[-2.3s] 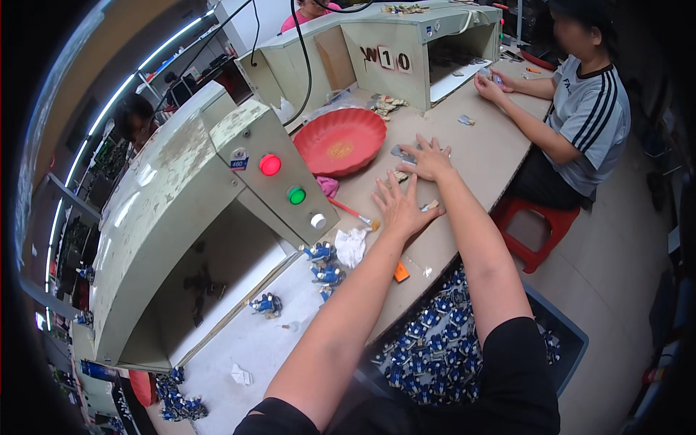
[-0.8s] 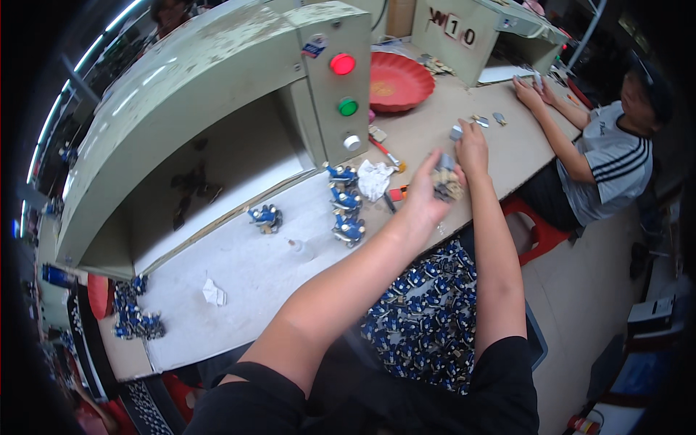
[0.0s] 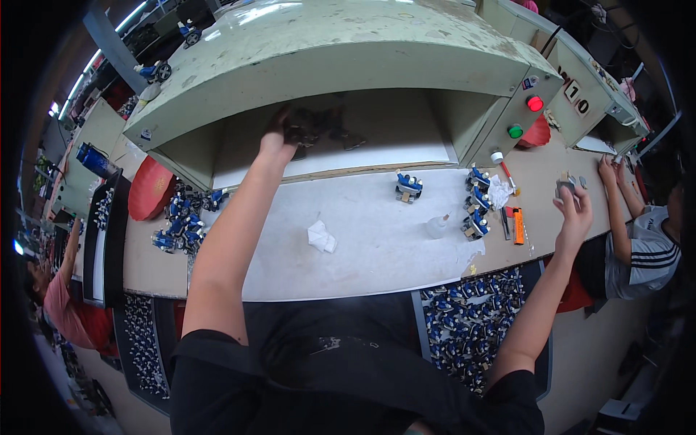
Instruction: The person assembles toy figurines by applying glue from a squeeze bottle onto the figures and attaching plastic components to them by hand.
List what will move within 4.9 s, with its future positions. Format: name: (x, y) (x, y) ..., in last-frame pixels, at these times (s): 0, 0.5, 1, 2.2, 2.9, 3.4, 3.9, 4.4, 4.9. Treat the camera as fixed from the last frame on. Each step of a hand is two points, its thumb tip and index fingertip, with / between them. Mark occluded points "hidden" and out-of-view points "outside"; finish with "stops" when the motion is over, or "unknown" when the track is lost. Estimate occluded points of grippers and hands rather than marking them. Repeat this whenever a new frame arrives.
handful of grey and tan plastic parts: (296, 128) (318, 130) hidden hidden hidden hidden hidden hidden hidden
few grey and tan plastic parts: (567, 187) (366, 133) hidden hidden hidden hidden hidden hidden hidden
pile of grey and tan plastic parts: (548, 117) (548, 117) (548, 117) (548, 116) (547, 115) (549, 118) (561, 130) stops
left hand: (285, 109)/(291, 109) (340, 148)/(333, 113) (356, 124)/(353, 100) (318, 280)/(297, 242) (324, 274)/(303, 240) (318, 275)/(305, 244) (322, 275)/(308, 245) (333, 277)/(326, 244) (341, 280)/(331, 253)
right hand: (565, 190)/(567, 188) (370, 127)/(369, 124) (423, 309)/(405, 281) (552, 123)/(548, 122) (540, 126)/(538, 115) (536, 121)/(540, 116) (565, 130)/(565, 125) (605, 294)/(599, 280) unknown

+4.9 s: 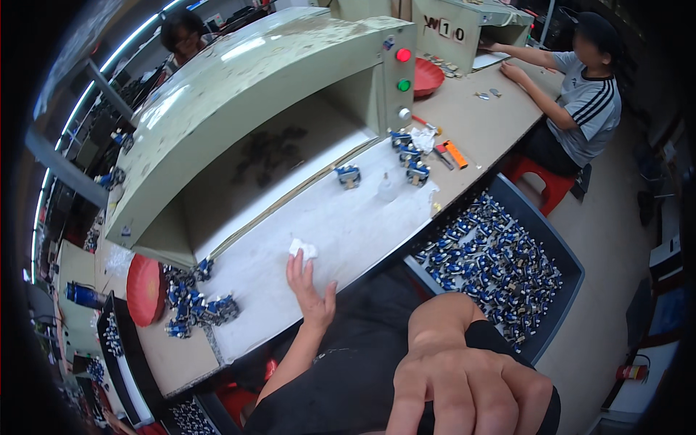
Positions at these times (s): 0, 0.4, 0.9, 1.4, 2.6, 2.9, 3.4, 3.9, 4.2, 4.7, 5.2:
small folded white tissue: (302, 249) (302, 249) (302, 249) (331, 216) (341, 218) stops
blue wheelchair figurine: (223, 310) (223, 310) (223, 310) (227, 310) (252, 286) stops
blue wheelchair figurine: (348, 175) (348, 175) (348, 175) (348, 175) (348, 175) (348, 175) (342, 175) (334, 184) (407, 276) (467, 226) (466, 231)
bunch of blue wheelchair figurines: (410, 157) (410, 157) (410, 157) (410, 157) (410, 157) (405, 159) (394, 152) (419, 153) (441, 154) (512, 213) (499, 249)
left hand: (332, 279)/(309, 259) (327, 281)/(293, 262) (218, 333)/(199, 324) (237, 323)/(225, 304) (248, 309)/(232, 289) (267, 236)/(271, 206) (335, 175)/(340, 159) (319, 194)/(317, 173) (403, 286)/(402, 261) (467, 241)/(471, 229) (464, 240)/(466, 228)
right hand: outside outside (356, 241)/(353, 241) (347, 230)/(334, 223) (398, 153)/(412, 126) (377, 137)/(384, 123) (367, 133)/(379, 117) (379, 129)/(390, 120) (426, 135)/(439, 117) (503, 218)/(517, 210) (490, 245)/(499, 244)

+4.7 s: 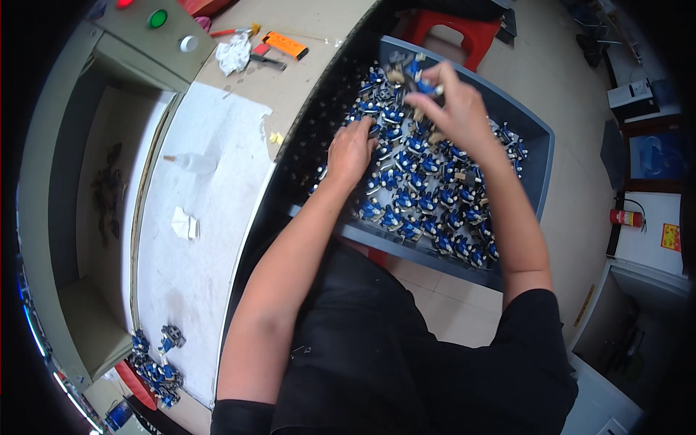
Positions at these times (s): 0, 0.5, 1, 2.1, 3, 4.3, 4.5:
translucent glue squeeze bottle: (196, 163) (196, 163) (196, 163) (284, 137) (234, 153) (255, 167) (251, 171)
large crumpled white tissue: (233, 54) (233, 54) (233, 54) (232, 56) (203, 105) (219, 104) (216, 105)
bunch of blue wheelchair figurines: (421, 87) (427, 135) hidden hidden hidden hidden hidden
left hand: (375, 144)/(373, 126) (373, 141)/(370, 124) (372, 157)/(371, 128) (239, 74)/(237, 68) (207, 121)/(218, 112) (222, 119)/(232, 116) (221, 116)/(232, 111)
right hand: (409, 100)/(428, 79) (411, 135)/(425, 128) (407, 163)/(424, 132) (279, 89)/(275, 98) (212, 126)/(219, 142) (239, 116)/(230, 140) (238, 117)/(230, 143)

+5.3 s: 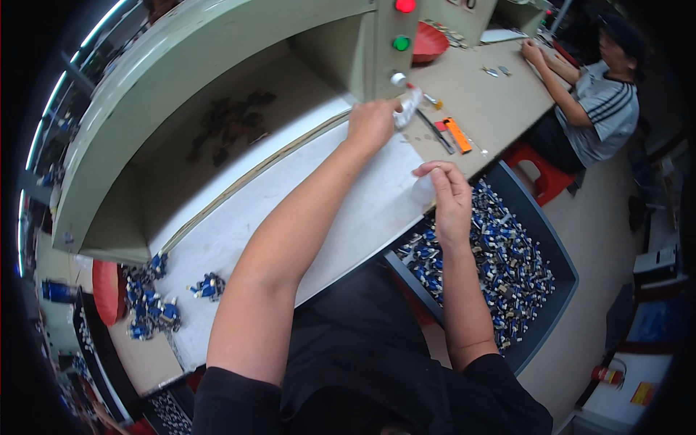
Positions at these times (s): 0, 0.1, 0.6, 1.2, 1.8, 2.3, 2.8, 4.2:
translucent glue squeeze bottle: (425, 189) (418, 180) (412, 181) (340, 250) (291, 299) (288, 303) stops
blue wheelchair figurine: (209, 287) (209, 287) (209, 287) (233, 279) stops
left hand: (395, 114)/(398, 106) (375, 123)/(382, 109) (211, 294)/(190, 266) (251, 295)/(211, 266) (252, 296)/(219, 275) stops
right hand: (435, 169)/(423, 168) (430, 163)/(420, 159) (409, 189)/(414, 170) (336, 262)/(342, 238) (286, 310)/(287, 290) (285, 314)/(281, 296) (280, 316)/(281, 296) (286, 316)/(285, 299)

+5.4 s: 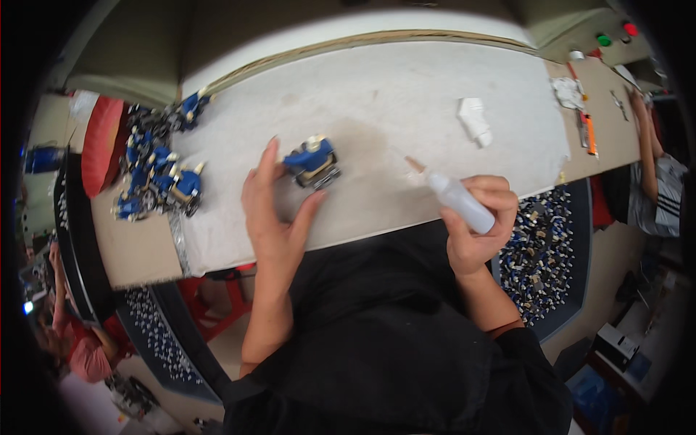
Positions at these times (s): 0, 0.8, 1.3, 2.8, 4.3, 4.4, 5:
translucent glue squeeze bottle: (461, 202) hidden hidden (544, 115) stops
blue wheelchair figurine: (312, 162) (324, 160) (327, 156) (329, 153) (352, 206) (353, 207) (366, 216)
grey and tan plastic component: hidden hidden (372, 10) (332, 175) (341, 199) (342, 200) (370, 206)
left hand: (312, 197)/(274, 146) (328, 192)/(309, 134) (329, 185)/(312, 128) (334, 183)/(316, 124) (348, 197)/(357, 155) (348, 199)/(356, 155) (368, 256)/(346, 162)
right hand: (433, 208)/(475, 191) (385, 3)/outside (378, 8)/(360, 3) (350, 174)/(344, 168) (359, 225)/(326, 185) (361, 225)/(328, 185) (367, 243)/(376, 179)

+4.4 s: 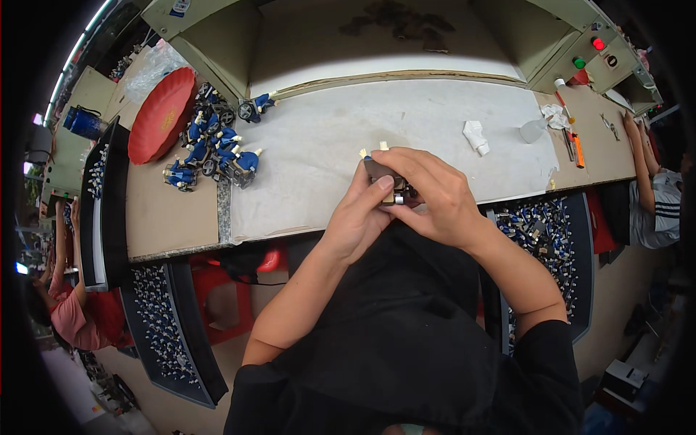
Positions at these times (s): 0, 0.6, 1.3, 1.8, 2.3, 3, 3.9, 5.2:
blue wheelchair figurine: (389, 183) (398, 190) (405, 298) (403, 302) (401, 298) (401, 297) (399, 287) (401, 290)
grey and tan plastic component: (382, 177) (402, 183) (414, 293) (411, 297) (410, 292) (409, 292) (407, 284) (409, 285)
left hand: (387, 176)/(392, 153) (399, 218)/(384, 156) (398, 324)/(416, 275) (392, 323)/(412, 284) (390, 323)/(411, 279) (393, 322)/(410, 278) (390, 321)/(409, 266) (394, 318)/(412, 274)
right hand: (393, 200)/(379, 153) (397, 216)/(409, 157) (406, 308)/(410, 297) (401, 306)/(404, 302) (401, 304)/(407, 295) (399, 304)/(406, 294) (399, 297)/(408, 281) (397, 297)/(409, 285)

